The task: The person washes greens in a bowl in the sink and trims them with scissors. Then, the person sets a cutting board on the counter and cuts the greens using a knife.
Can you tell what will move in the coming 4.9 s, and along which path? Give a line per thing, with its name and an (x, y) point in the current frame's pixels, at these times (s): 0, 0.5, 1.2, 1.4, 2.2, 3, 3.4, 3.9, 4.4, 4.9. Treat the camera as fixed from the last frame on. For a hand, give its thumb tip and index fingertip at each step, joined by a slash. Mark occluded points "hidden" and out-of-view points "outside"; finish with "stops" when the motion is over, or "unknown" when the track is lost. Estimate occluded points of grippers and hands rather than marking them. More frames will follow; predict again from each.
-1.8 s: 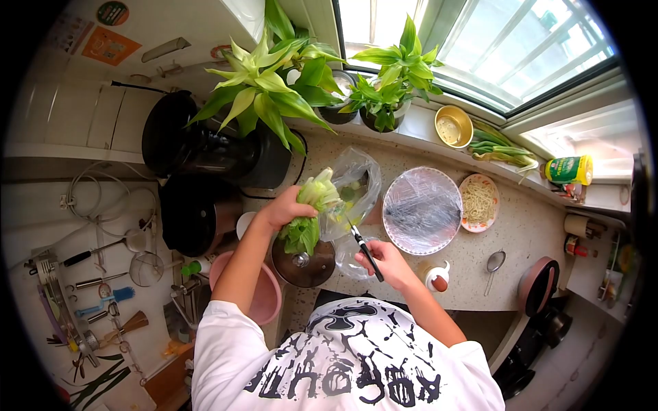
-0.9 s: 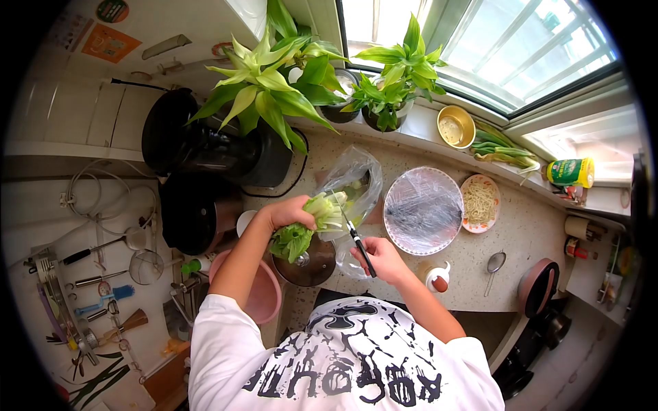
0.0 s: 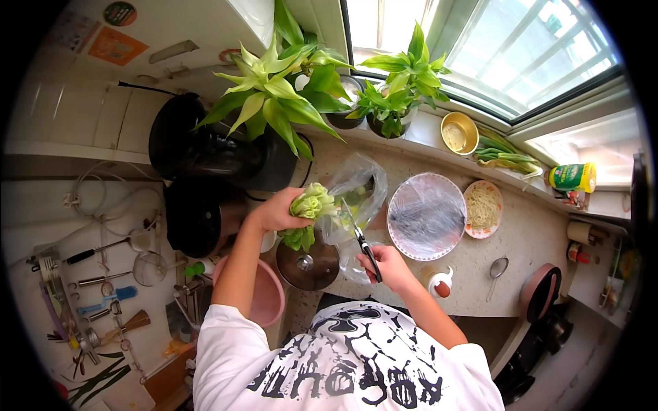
bunch of leafy greens: (307, 213) (310, 207) (314, 187) (323, 193) (284, 242) (317, 270) (356, 289) (374, 323) (351, 355) (298, 394)
black-handled kitchen scissors: (361, 239) (367, 235) (394, 254) (409, 264) (470, 286) (496, 291) (521, 247) (518, 235) stops
left hand: (311, 225)/(318, 208) (316, 209)/(322, 190) (325, 185)/(321, 175) (326, 190)/(322, 180) (262, 230)/(274, 223) (298, 258)/(306, 245) (339, 284)/(346, 267) (358, 325)/(359, 308) (332, 363)/(329, 346) (283, 397)/(277, 389)
right hand: (357, 256)/(366, 268) (362, 255)/(366, 263) (386, 274)/(386, 267) (401, 283)/(401, 273) (461, 302)/(466, 301) (489, 304)/(494, 303) (519, 261)/(524, 261) (517, 249)/(523, 247) (485, 282)/(493, 267) (428, 307)/(431, 291)

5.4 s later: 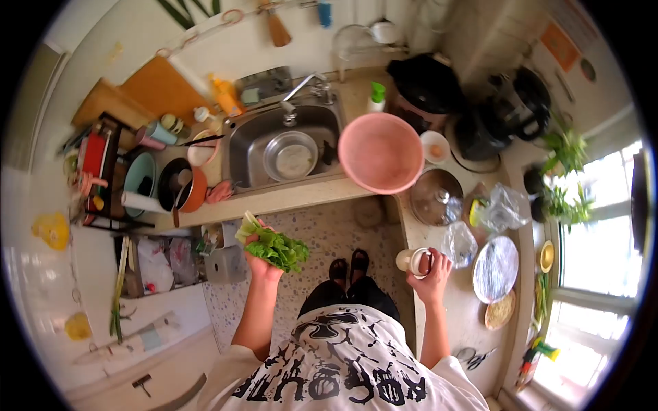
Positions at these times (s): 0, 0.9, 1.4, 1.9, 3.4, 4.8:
bunch of leafy greens: (272, 246) (184, 236) (166, 215) (170, 209) (445, 329) (492, 379)
small white container with brown-topped lid: (414, 261) (232, 182) (200, 165) (199, 165) hidden hidden
left hand: (257, 233)/(261, 222) (176, 234)/(178, 223) (162, 212)/(167, 203) (165, 204)/(171, 194) (458, 315)/(468, 307) (502, 373)/(504, 366)
right hand: (413, 273)/(432, 251) (235, 188)/(224, 167) (204, 170)/(192, 158) (205, 172)/(194, 153) (416, 389)/(428, 387) outside

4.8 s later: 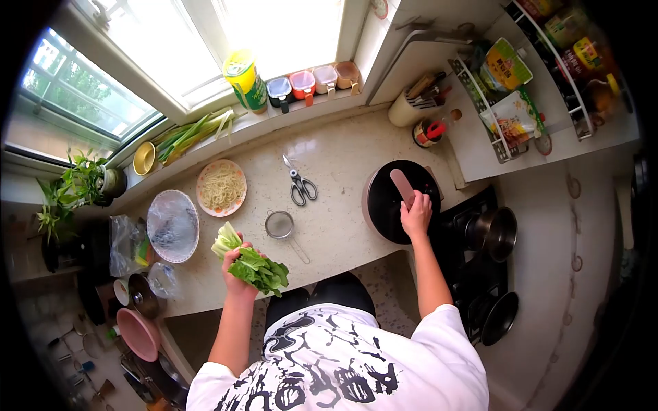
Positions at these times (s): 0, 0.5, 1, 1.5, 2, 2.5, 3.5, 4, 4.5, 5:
bunch of leafy greens: (250, 262) (251, 255) (239, 263) (235, 269) (212, 299) (187, 338) (174, 358) (177, 367) (180, 362) (180, 357)
pink and black electric griddle: (401, 201) (419, 192) stops
white and gray cutting board: (411, 64) (411, 64) (411, 64) (391, 63) (381, 99) (265, 277) (225, 295) (244, 278) (251, 265) (251, 266)
left hand: (236, 251)/(238, 233) (237, 245)/(238, 226) (222, 254)/(220, 235) (218, 261)/(214, 243) (195, 294)/(189, 277) (175, 333)/(170, 319) (164, 355)/(159, 343) (167, 363)/(162, 352) (169, 357)/(164, 346) (170, 352)/(166, 340)
right hand: (404, 204)/(415, 191) (423, 186)/(435, 172) (441, 27)/(439, 37) (423, 11)/(423, 15) (455, 50)/(430, 57) (262, 362)/(274, 341) (192, 344)/(200, 342) (201, 321)/(207, 320) (204, 305)/(212, 303) (207, 301)/(215, 300)

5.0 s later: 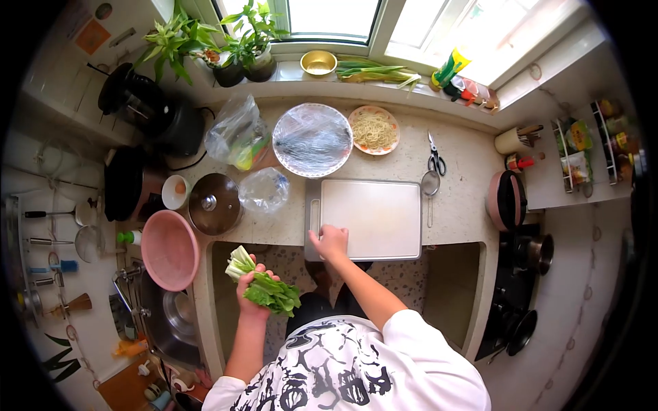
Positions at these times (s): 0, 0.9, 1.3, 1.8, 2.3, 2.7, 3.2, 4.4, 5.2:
bunch of leafy greens: (264, 286) (430, 214) (454, 196) (460, 191) (461, 192) (427, 201) (354, 216) (363, 211) (363, 211)
wooden-handled cleaver: hidden (543, 128) (543, 125) (543, 121) (561, 115) (525, 130) (454, 189) (386, 220) (384, 220)
left hand: (252, 273)/(252, 255) (430, 199)/(424, 186) (452, 183)/(442, 172) (458, 179)/(447, 168) (459, 179)/(448, 168) (430, 195)/(420, 183) (366, 222)/(366, 210) (363, 224)/(367, 208) (361, 224)/(364, 203)
right hand: (314, 234)/(323, 236) (535, 172)/(539, 167) (532, 127)/(538, 121) (541, 119)/(543, 118) (557, 114)/(560, 111) (547, 145)/(547, 146) (473, 237)/(461, 230) (388, 257)/(389, 257) (384, 255)/(383, 258)

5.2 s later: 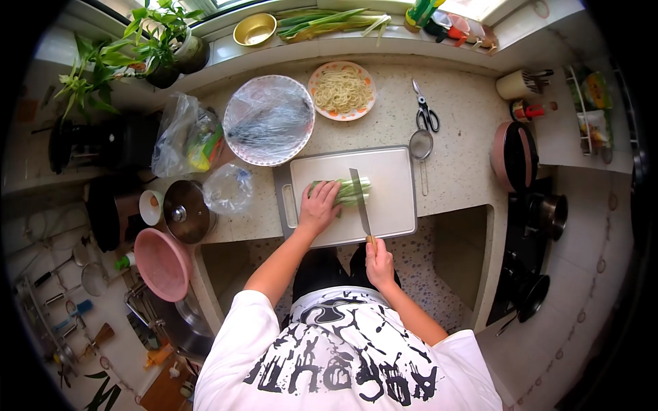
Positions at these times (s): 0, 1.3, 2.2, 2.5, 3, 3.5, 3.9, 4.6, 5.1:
bunch of leafy greens: (339, 192) (342, 189) (342, 191) (340, 192) (340, 192) (340, 191) (340, 191) (345, 190) (358, 188)
wooden-handled cleaver: (362, 206) (358, 201) (359, 200) (343, 208) (341, 212) (338, 209) (392, 183) stops
left hand: (340, 206)/(339, 184) (340, 204)/(344, 186) (337, 210)/(331, 186) (329, 207)/(327, 196) (327, 204)/(326, 199) (325, 203)/(326, 199) (323, 207)/(323, 198) (324, 208)/(323, 186) (348, 199)/(352, 175)
right hand: (368, 244)/(369, 244) (363, 237)/(369, 240) (363, 243)/(365, 243) (353, 246)/(357, 246) (347, 244)/(354, 245) (345, 239)/(352, 240) (391, 223)/(397, 221) (391, 215)/(404, 214) (370, 204)/(372, 163)

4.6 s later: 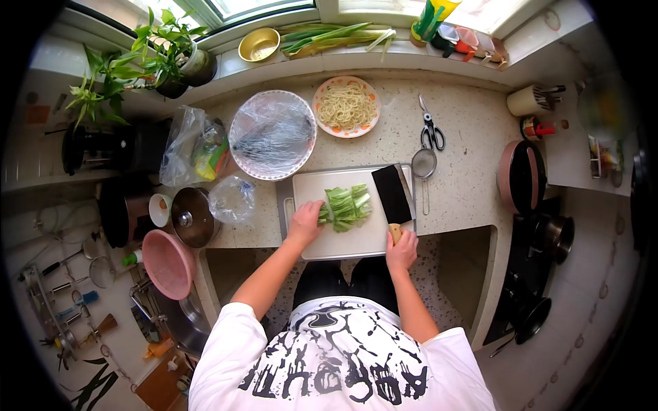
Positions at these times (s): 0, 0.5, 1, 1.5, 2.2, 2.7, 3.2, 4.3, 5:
bunch of leafy greens: (344, 207) (356, 206) (350, 215) (329, 209) (305, 221) (303, 227) (292, 230) (295, 235) (268, 243)
left hand: (323, 223)/(322, 202) (346, 217)/(350, 193) (344, 225)/(352, 204) (338, 216)/(330, 201) (315, 223)/(305, 208) (312, 230)/(305, 213) (301, 234)/(294, 216) (305, 243)/(295, 219) (280, 249)/(267, 228)
right hand: (389, 233)/(402, 232) (367, 222)/(370, 183) (363, 222)/(357, 193) (358, 225)/(353, 213) (363, 211)/(366, 203) (363, 234)/(359, 216) (357, 220)/(360, 211) (362, 228)/(364, 216) (358, 223)/(364, 214)

